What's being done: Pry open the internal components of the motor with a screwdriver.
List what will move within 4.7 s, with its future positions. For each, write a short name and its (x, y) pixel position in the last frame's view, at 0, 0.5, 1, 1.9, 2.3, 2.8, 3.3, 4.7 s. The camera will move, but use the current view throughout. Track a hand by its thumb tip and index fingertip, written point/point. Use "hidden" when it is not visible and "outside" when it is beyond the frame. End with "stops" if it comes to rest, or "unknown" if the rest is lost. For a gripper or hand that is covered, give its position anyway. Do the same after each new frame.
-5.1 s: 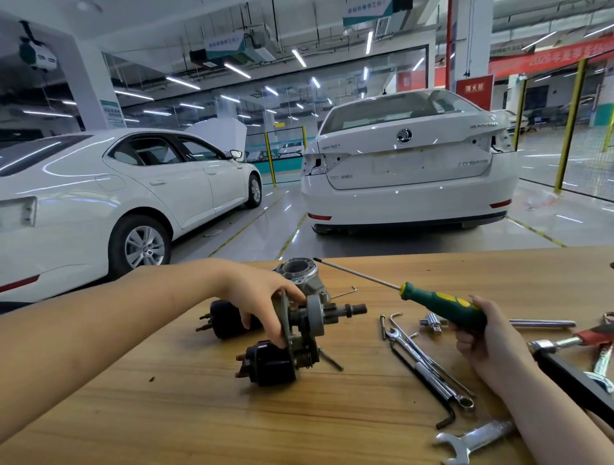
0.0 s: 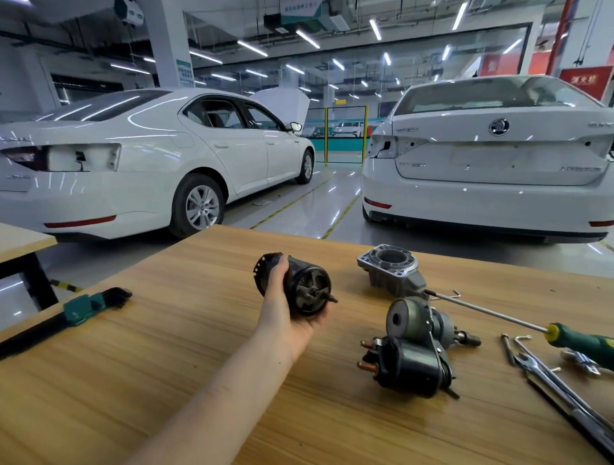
green and yellow screwdriver: hidden hidden hidden (585, 332) (593, 336) (592, 343) (574, 361) (568, 366)
large black cylindrical motor body: hidden hidden hidden (301, 286) (282, 303) stops
black solenoid with copper terminals: (405, 366) (405, 366) (405, 366) (405, 366) (405, 366) (387, 360) (372, 340) (373, 352)
pinion gear and bracket assembly: (424, 328) (424, 328) (424, 328) (424, 328) (424, 328) (412, 325) (402, 311) (410, 324)

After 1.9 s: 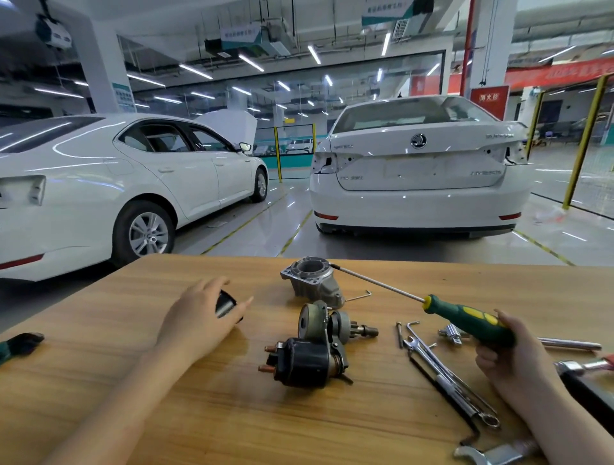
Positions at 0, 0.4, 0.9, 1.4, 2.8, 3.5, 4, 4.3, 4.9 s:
green and yellow screwdriver: (446, 311) (450, 313) (450, 319) (434, 336) (432, 340) (428, 333) (436, 346) (431, 362) (422, 328)
large black cylindrical motor body: (221, 305) (202, 323) stops
black solenoid with copper terminals: (301, 362) (301, 362) (293, 361) (276, 345) (278, 356) (278, 356) (276, 352) (282, 357) (283, 339)
pinion gear and bracket assembly: (327, 326) (327, 326) (321, 326) (308, 315) (315, 326) (314, 325) (312, 322) (316, 326) (314, 313)
small silver screw: hidden hidden hidden hidden (303, 343) (304, 342) (308, 342) (309, 348) (304, 329)
left hand: (256, 296)/(233, 275) (342, 401)/(308, 328) (326, 390)/(299, 348) (307, 364)/(293, 336) (304, 382)/(292, 345) (305, 382)/(292, 343) (302, 376)/(291, 341) (306, 384)/(296, 339) (307, 363)/(293, 333)
right hand: (494, 310)/(490, 322) (498, 311)/(496, 322) (500, 312)/(496, 321) (493, 310)/(488, 325) (495, 316)/(481, 325) (488, 307)/(485, 319) (479, 368)/(466, 330) (479, 318)/(474, 372) (470, 317)/(471, 315)

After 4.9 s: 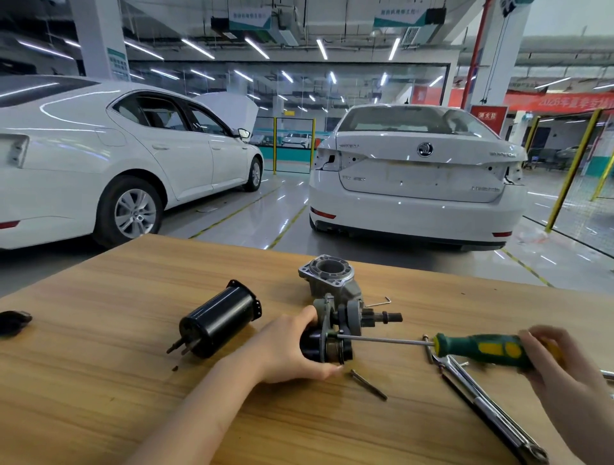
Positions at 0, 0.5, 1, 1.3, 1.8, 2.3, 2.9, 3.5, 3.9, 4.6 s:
green and yellow screwdriver: (460, 346) (462, 367) (458, 359) (465, 365) (466, 368) (464, 352) (467, 354) (464, 358) (464, 375) (465, 362)
left hand: (342, 374)/(325, 339) (346, 391)/(325, 341) (344, 393)/(325, 338) (345, 392)/(323, 340) (345, 390)/(325, 339) (343, 386)/(321, 340) (341, 387)/(324, 340) (343, 384)/(323, 340) stops
right hand: (516, 340)/(518, 338) (545, 345)/(528, 404) (597, 345)/(514, 336) (531, 346)/(511, 377) (541, 336)/(520, 392) (572, 345)/(509, 327) (535, 345)/(503, 320) (532, 365)/(517, 337) (531, 345)/(530, 408) (520, 344)/(514, 370)

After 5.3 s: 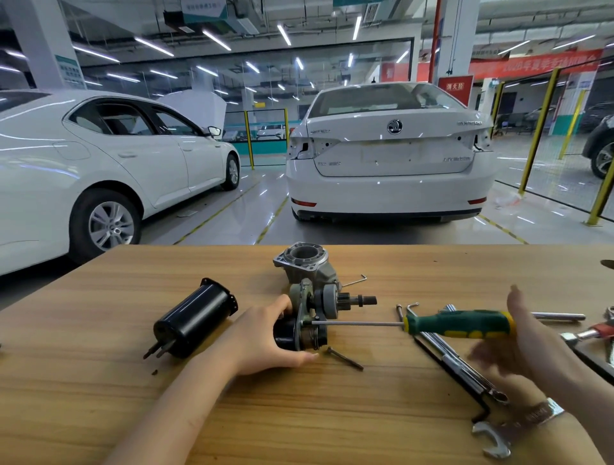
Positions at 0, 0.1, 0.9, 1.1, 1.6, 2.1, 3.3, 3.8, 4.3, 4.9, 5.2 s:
green and yellow screwdriver: (430, 324) (430, 325) (431, 330) (430, 337) (429, 337) (430, 345) (441, 327) (429, 334) (423, 344) (423, 331) (419, 333)
black solenoid with copper terminals: (285, 333) (286, 334) (287, 335) (288, 336) (287, 335) (286, 334) (281, 335) (280, 335) (276, 337) (273, 342) (245, 337)
pinion gear and bracket assembly: (319, 304) (320, 304) (323, 305) (323, 306) (322, 305) (321, 305) (313, 306) (311, 307) (311, 309) stops
left hand: (317, 359)/(296, 322) (316, 359)/(295, 322) (316, 361)/(298, 323) (317, 362)/(297, 324) (316, 362)/(298, 322) (315, 361)/(296, 324) (316, 364)/(296, 324) (308, 333)/(290, 328) (301, 328)/(290, 322) (294, 315)/(289, 318) (344, 330)/(338, 321)
right hand: (501, 286)/(466, 340) (485, 295)/(486, 349) (461, 350)/(460, 325) (447, 356)/(463, 329) (439, 346)/(446, 320) (430, 358)/(440, 337) (440, 339)/(465, 316) (427, 351)/(446, 321) (420, 354)/(433, 335) (439, 361)/(451, 332) (439, 363)/(449, 335)

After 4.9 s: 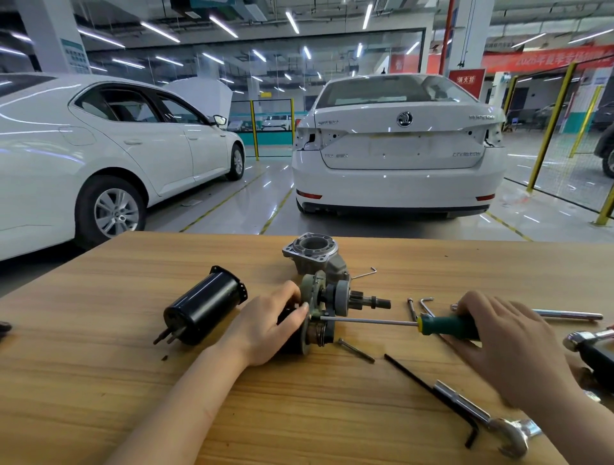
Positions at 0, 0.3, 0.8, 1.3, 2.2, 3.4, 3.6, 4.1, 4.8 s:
green and yellow screwdriver: (437, 325) (433, 327) (437, 346) (456, 354) (457, 372) (441, 372) (448, 370) (480, 319) hidden
black solenoid with copper terminals: (291, 331) (263, 325) stops
pinion gear and bracket assembly: (329, 298) (329, 301) (329, 301) (329, 301) (329, 301) (336, 310) stops
small silver screw: (318, 317) (316, 318) (313, 318) (307, 319) (313, 324) (317, 325) (319, 327) (294, 296) hidden
left hand: (307, 305)/(301, 308) (357, 322)/(351, 312) (390, 374)/(392, 367) (455, 393)/(443, 348) (433, 401)/(445, 378) (332, 326)/(321, 311) (323, 345)/(317, 333) (300, 300)/(297, 294) unknown
right hand: (453, 356)/(467, 327) (452, 358)/(466, 330) (466, 343)/(481, 335) (546, 356)/(515, 319) (485, 409)/(476, 374) (482, 381)/(469, 384) (525, 396)/(477, 364) (542, 337)/(526, 368) unknown

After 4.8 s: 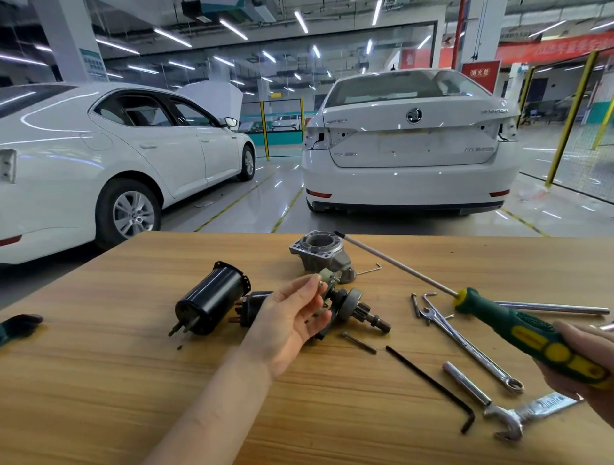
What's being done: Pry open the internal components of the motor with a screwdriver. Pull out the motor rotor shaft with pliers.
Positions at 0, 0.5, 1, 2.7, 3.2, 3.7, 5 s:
green and yellow screwdriver: hidden hidden (475, 305) hidden hidden (464, 324) (464, 324)
black solenoid with copper terminals: (255, 309) (255, 309) (255, 309) hidden hidden hidden (251, 322)

